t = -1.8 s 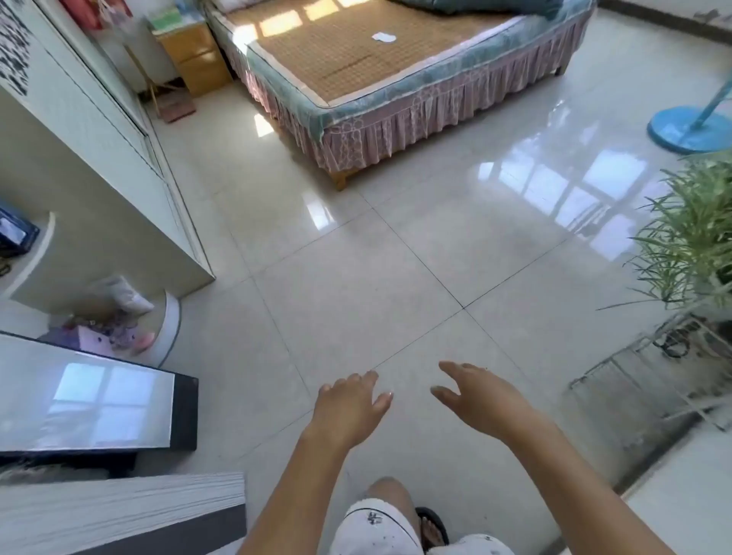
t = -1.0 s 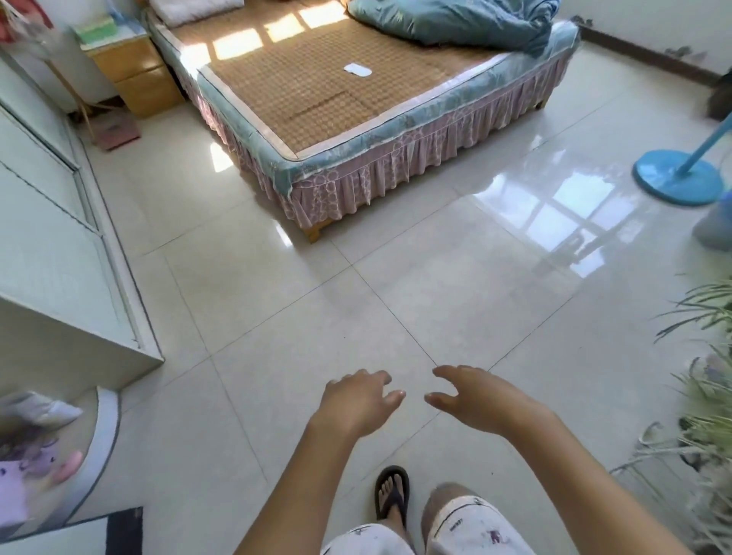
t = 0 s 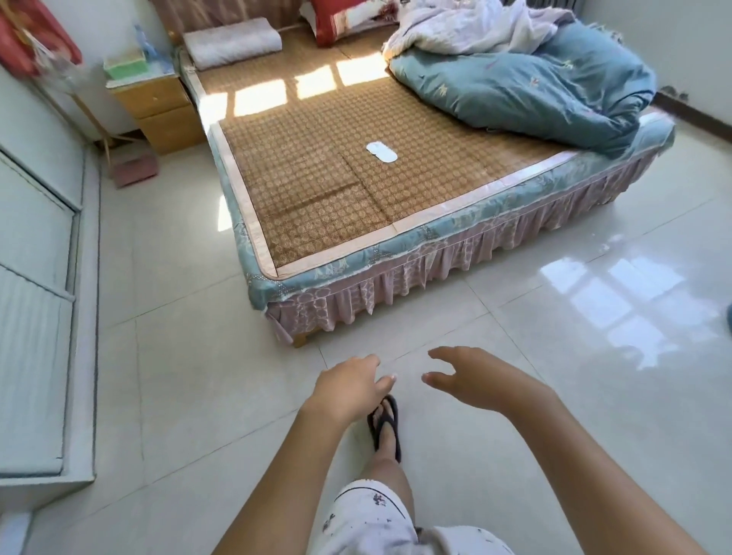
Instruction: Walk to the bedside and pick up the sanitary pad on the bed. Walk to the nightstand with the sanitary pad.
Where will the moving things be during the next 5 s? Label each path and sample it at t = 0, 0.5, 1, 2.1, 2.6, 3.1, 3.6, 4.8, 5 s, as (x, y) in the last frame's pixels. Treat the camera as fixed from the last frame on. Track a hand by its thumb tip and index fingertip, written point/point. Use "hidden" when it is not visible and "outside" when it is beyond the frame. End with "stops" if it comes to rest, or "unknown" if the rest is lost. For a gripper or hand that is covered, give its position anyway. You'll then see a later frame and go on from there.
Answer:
white sanitary pad with colorful patterned side: (381, 151) (381, 151) (381, 151) (381, 151) (381, 148) (396, 112) (399, 74) (197, 163) (148, 169)
left hand: (392, 372)/(376, 366) (385, 207)/(374, 215) (409, 137)/(397, 145) (391, 164)/(388, 153) (390, 161)/(390, 161) (394, 113)/(392, 113) (389, 59)/(386, 65) (174, 155)/(185, 162) (125, 162)/(131, 162)
right hand: (422, 371)/(427, 346) (407, 206)/(410, 196) (430, 131)/(427, 130) (413, 157)/(404, 153) (408, 158)/(401, 155) (407, 116)/(399, 113) (396, 58)/(394, 65) (218, 152)/(218, 158) (150, 148)/(159, 172)

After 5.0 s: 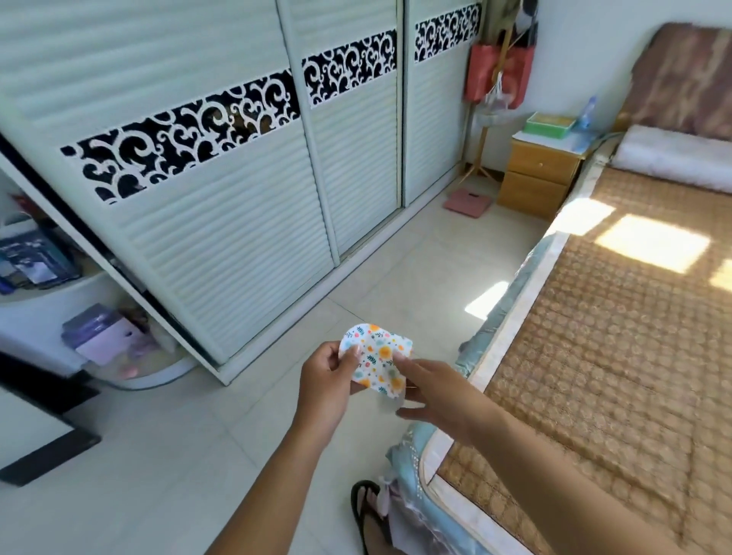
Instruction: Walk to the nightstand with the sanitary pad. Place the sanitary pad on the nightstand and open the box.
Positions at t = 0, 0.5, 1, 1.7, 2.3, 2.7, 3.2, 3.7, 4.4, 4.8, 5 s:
white sanitary pad with colorful patterned side: (376, 359) (360, 249) (370, 189) (439, 136) (486, 103) (513, 83) (544, 84) (547, 109) (526, 152) stops
left hand: (356, 346)/(360, 353) (341, 232)/(337, 235) (354, 164)/(352, 170) (437, 112)/(435, 117) (483, 84)/(483, 86) (512, 66)/(511, 66) (545, 69)/(546, 68) (547, 92)/(547, 94) (528, 134)/(523, 138) (531, 116)/(525, 124) (530, 118)/(525, 124)
right hand: (393, 356)/(382, 373) (367, 233)/(359, 233) (369, 175)/(368, 175) (446, 120)/(446, 124) (496, 88)/(494, 93) (528, 73)/(527, 76) (574, 72)/(571, 77) (577, 85)/(577, 90) (556, 124)/(556, 130) (564, 123)/(566, 128) (566, 125)/(569, 131)

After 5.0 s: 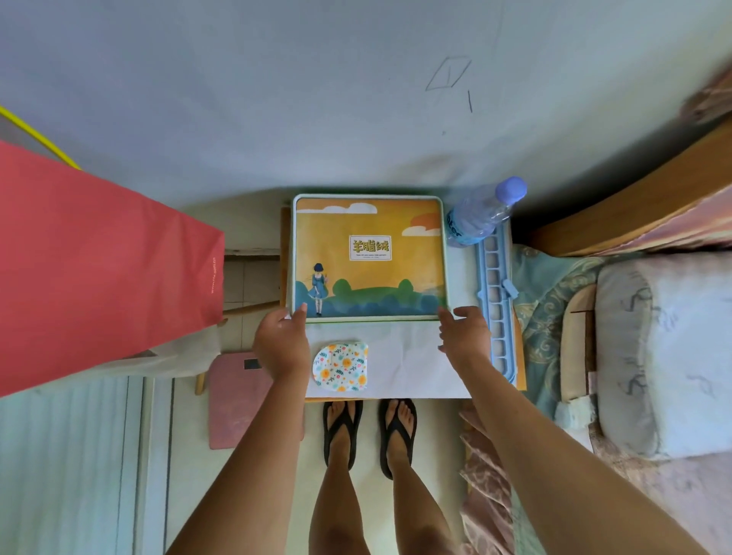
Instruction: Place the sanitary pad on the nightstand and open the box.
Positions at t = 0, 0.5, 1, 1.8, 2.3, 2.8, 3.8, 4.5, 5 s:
yellow illustrated box lid: (369, 257) (370, 258) (371, 258) (370, 254) (370, 254) (371, 254) (376, 249) (375, 240) (382, 292)
left hand: (300, 304)/(290, 313) (299, 304)/(299, 312) (292, 305)/(294, 309) (341, 300)/(294, 304) (338, 291)/(294, 298) (310, 288)/(292, 293) (329, 288)/(291, 296) (305, 297)/(309, 301) (307, 344)/(301, 344)
right hand: (441, 306)/(453, 312) (447, 301)/(453, 313) (453, 310)/(453, 312) (460, 318)/(442, 313) (449, 303)/(448, 303) (448, 309)/(437, 305) (442, 272)/(438, 281) (441, 264)/(442, 272) (451, 332)/(444, 330)

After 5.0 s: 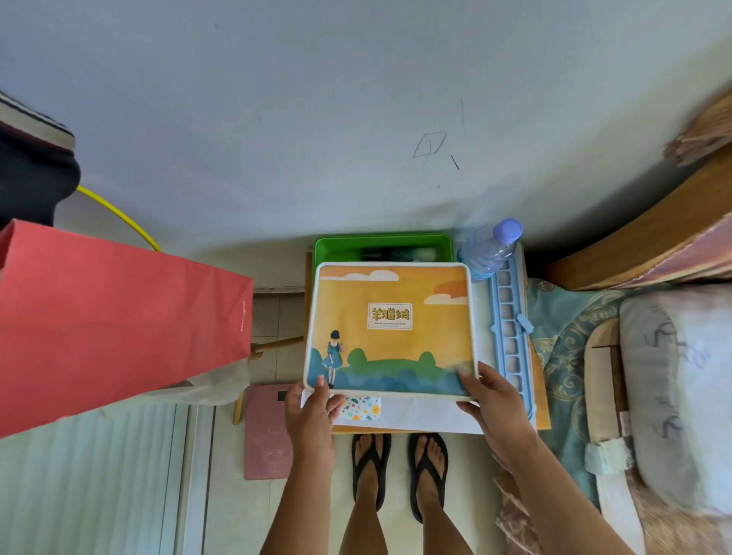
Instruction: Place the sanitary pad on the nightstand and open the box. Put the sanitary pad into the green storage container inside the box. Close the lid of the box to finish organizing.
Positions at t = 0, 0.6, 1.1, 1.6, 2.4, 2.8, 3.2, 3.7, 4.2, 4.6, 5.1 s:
white sanitary pad with colorful patterned side: (359, 409) (359, 409) (359, 409) (359, 409) (383, 387) (385, 296) (377, 304) stops
yellow illustrated box lid: (391, 328) (536, 409) (533, 395) (532, 393) (532, 393) (532, 393) (532, 393) (532, 393) (534, 392) (536, 415) (474, 371)
left hand: (323, 377)/(319, 377) (448, 458)/(450, 457) (454, 440)/(452, 436) (366, 405)/(344, 399) (379, 381)/(370, 380) (373, 301)/(370, 298) (408, 344)/(403, 334) (459, 410)/(443, 399) (461, 405)/(456, 404) (457, 422)/(456, 415) (378, 388)/(378, 382)
right hand: (459, 367)/(452, 365) (611, 462)/(605, 458) (592, 453)/(610, 443) (490, 415)/(492, 397) (456, 402)/(450, 386) (468, 396)/(460, 380) (482, 398)/(473, 385) (508, 428)/(500, 397) (533, 430)/(535, 393) (626, 440)/(636, 424) (554, 394)/(551, 385)

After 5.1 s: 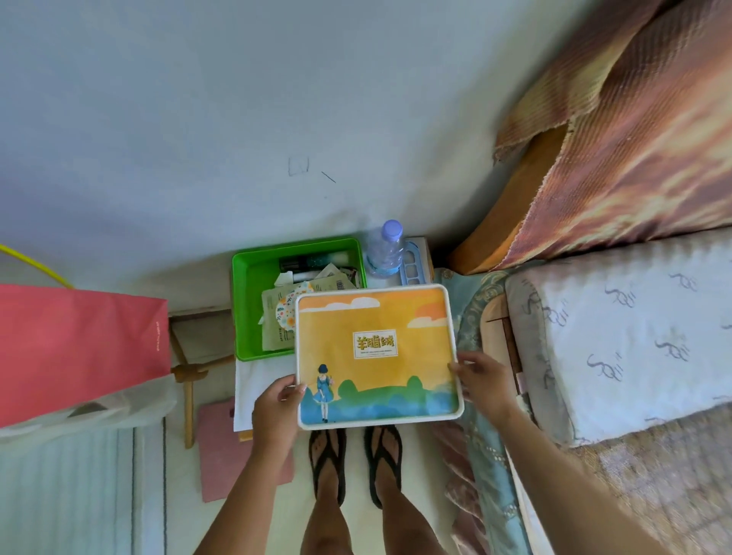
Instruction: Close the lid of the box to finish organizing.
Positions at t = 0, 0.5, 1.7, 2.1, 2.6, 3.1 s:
yellow illustrated box lid: (377, 356) (300, 312) (299, 297) stops
left hand: (297, 384)/(298, 379) (227, 339)/(228, 339) (287, 331)/(251, 290) (260, 359)/(254, 294) (263, 342)/(246, 262) (259, 337)/(248, 258)
right hand: (446, 365)/(446, 358) (372, 321)/(375, 316) (337, 326)/(362, 282) (353, 342)/(361, 280) (327, 318)/(348, 249) (333, 321)/(347, 243)

